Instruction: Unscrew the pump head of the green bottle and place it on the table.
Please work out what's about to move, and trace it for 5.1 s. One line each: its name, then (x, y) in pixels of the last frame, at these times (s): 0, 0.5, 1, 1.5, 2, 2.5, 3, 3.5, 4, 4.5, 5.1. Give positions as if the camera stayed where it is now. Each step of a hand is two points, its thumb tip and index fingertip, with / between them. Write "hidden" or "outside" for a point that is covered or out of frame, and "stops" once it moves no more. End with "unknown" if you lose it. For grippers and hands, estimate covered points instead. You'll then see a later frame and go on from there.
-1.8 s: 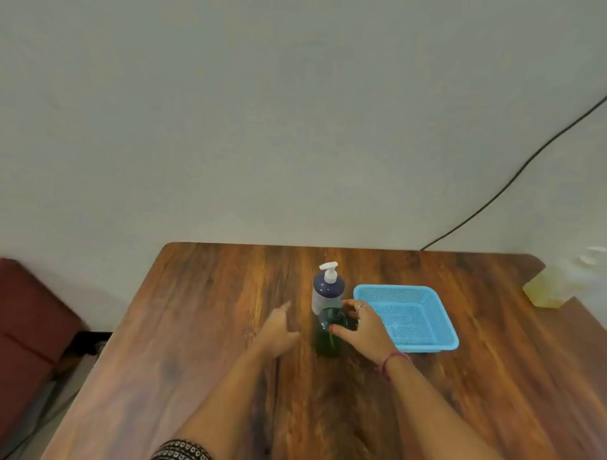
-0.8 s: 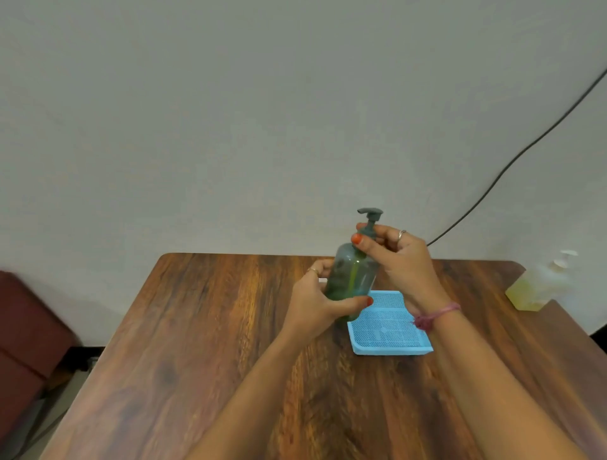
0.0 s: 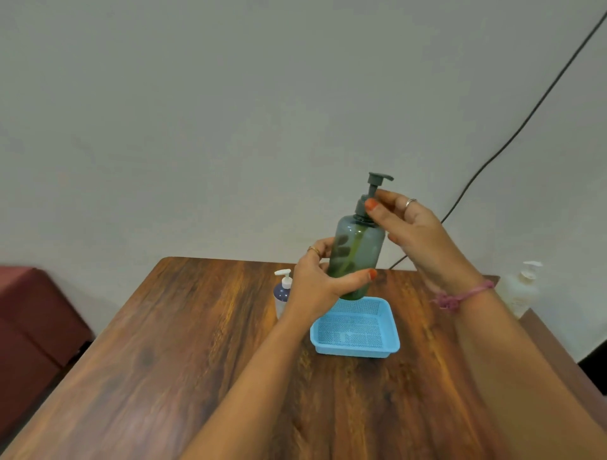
green translucent bottle: (355, 256) (377, 255) (372, 253) (371, 266) (353, 280) (341, 296) (342, 307) (312, 340) (296, 377) (308, 387) (314, 390)
dark green pump head with yellow tube: (366, 206) (393, 205) (384, 208) (393, 207) (409, 198) (429, 198) (431, 209) (418, 305) (373, 404) (352, 422) (352, 426)
left hand: (372, 275)/(347, 243) (394, 274)/(365, 240) (390, 272)/(361, 238) (391, 287)/(360, 250) (371, 305)/(343, 262) (363, 323)/(335, 279) (361, 335)/(334, 291) (331, 366)/(305, 330) (313, 403)/(289, 366) (323, 410)/(299, 372) (326, 418)/(299, 374)
right hand: (365, 202)/(364, 192) (385, 199)/(390, 192) (390, 202)/(395, 183) (395, 211)/(404, 182) (412, 202)/(429, 170) (440, 200)/(458, 171) (442, 210)/(461, 182) (425, 311)/(442, 296) (363, 404)/(376, 406) (341, 430)/(353, 419) (337, 434)/(356, 419)

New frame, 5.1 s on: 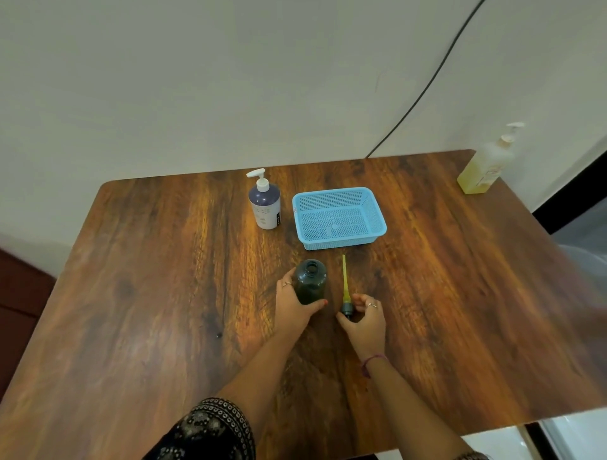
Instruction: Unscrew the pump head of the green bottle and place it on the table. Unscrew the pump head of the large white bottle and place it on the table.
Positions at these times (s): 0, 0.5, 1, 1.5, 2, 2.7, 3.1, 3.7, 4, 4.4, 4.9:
large white bottle: (485, 169) (485, 169) (485, 169) (485, 169) (491, 165) (499, 148) (468, 149) (400, 170) (390, 171) (378, 176) (373, 177)
white pump head with clear tube: (508, 136) (508, 136) (508, 136) (508, 136) (511, 135) (522, 94) (492, 75) (424, 86) (414, 79) (403, 79) (402, 78)
left hand: (326, 302)/(293, 271) (311, 275)/(289, 245) (432, 196)/(412, 172) (503, 176)/(468, 152) (498, 176)/(472, 152) (521, 146)/(483, 127) (491, 149)/(444, 129) (418, 170)/(374, 140) (408, 174)/(364, 141) (398, 175)/(350, 138) (395, 178)/(347, 138)
right hand: (337, 312)/(352, 297) (379, 281)/(384, 275) (483, 212)/(482, 206) (531, 148)/(539, 142) (500, 143)/(512, 134) (519, 104)/(516, 99) (490, 89)/(479, 77) (428, 92)/(415, 73) (404, 93)/(397, 70) (389, 92)/(399, 68) (373, 91)/(385, 59)

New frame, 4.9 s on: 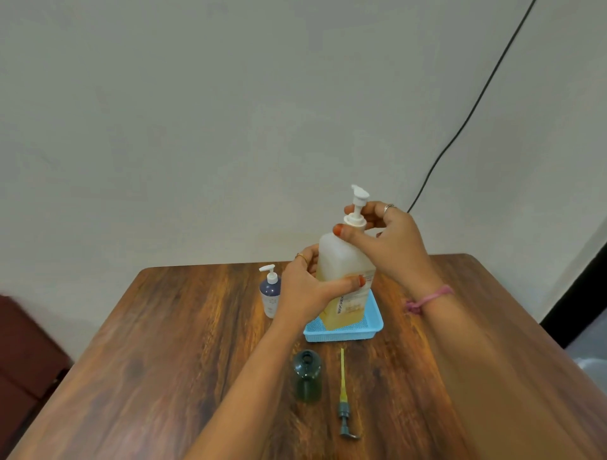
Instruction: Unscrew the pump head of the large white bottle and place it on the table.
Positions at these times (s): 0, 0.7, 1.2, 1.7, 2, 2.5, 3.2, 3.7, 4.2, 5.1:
large white bottle: (345, 279) (343, 281) (345, 284) (334, 285) (327, 285) (320, 285) (317, 287) (320, 288) (325, 294) (402, 359)
white pump head with clear tube: (356, 217) (352, 220) (357, 212) (376, 178) (393, 168) (418, 152) (418, 154) (421, 159) (444, 194) (447, 389)
left hand: (361, 281)/(329, 249) (358, 284)/(325, 251) (360, 288)/(329, 255) (352, 291)/(319, 258) (345, 292)/(312, 259) (336, 291)/(305, 258) (334, 292)/(304, 259) (335, 293)/(305, 260) (340, 300)/(312, 268) (412, 375)/(389, 340)
right hand: (336, 225)/(345, 206) (354, 228)/(344, 210) (347, 225)/(351, 203) (369, 182)/(377, 164) (386, 165)/(392, 154) (415, 145)/(417, 142) (414, 149)/(415, 144) (415, 153)/(417, 149) (441, 187)/(454, 184) (445, 387)/(453, 394)

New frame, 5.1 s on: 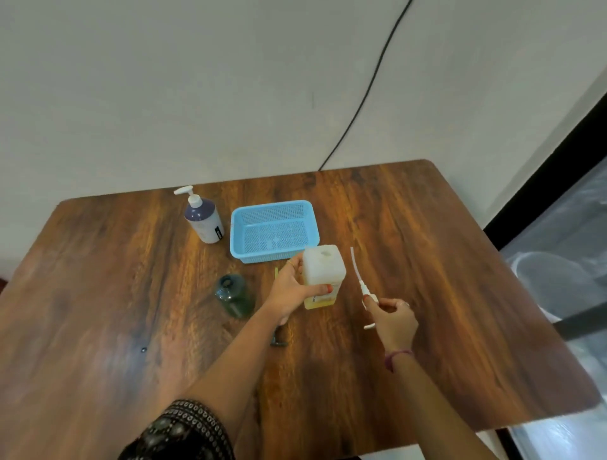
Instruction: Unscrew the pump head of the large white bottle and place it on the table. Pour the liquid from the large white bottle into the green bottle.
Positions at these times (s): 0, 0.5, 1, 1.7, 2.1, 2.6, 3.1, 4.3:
green translucent bottle: (235, 296) (235, 296) (235, 296) (234, 294) (224, 261) (201, 173) (182, 108) (169, 82)
large white bottle: (322, 275) (321, 279) (319, 280) (316, 280) (311, 266) (269, 156) (259, 54) outside
white pump head with clear tube: (369, 298) (361, 304) (341, 306) stops
left hand: (332, 290)/(315, 257) (325, 300)/(315, 266) (312, 305)/(283, 254) (250, 313)/(222, 281) (243, 277)/(217, 250) (221, 195)/(189, 151) (213, 131)/(159, 72) (208, 110)/(140, 44)
right hand: (369, 295)/(377, 301) (355, 312)/(366, 313) (350, 314)/(371, 295) (295, 293)/(325, 259) (289, 273)/(324, 244) (246, 179)/(276, 125) (247, 108)/(257, 10) (256, 65)/outside

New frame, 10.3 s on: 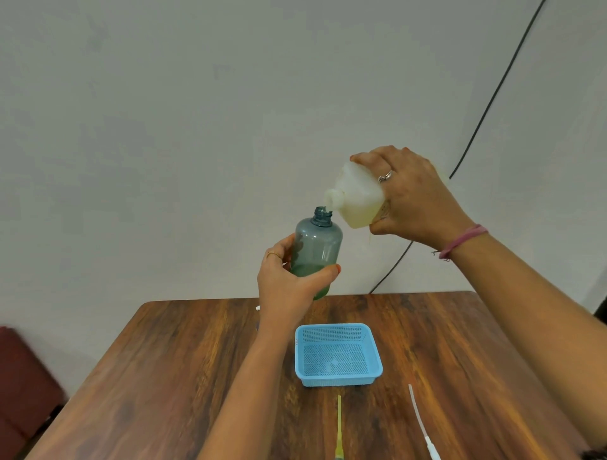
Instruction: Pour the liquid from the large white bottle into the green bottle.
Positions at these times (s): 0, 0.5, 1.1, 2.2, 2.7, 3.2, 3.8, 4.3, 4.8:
right hand: (373, 227)/(358, 160) (374, 227)/(357, 159) (377, 225)/(361, 158) (379, 223)/(361, 158) (376, 224)/(359, 159) (375, 223)/(358, 158) (376, 225)/(359, 161) (378, 225)/(361, 162) (369, 238)/(364, 174)

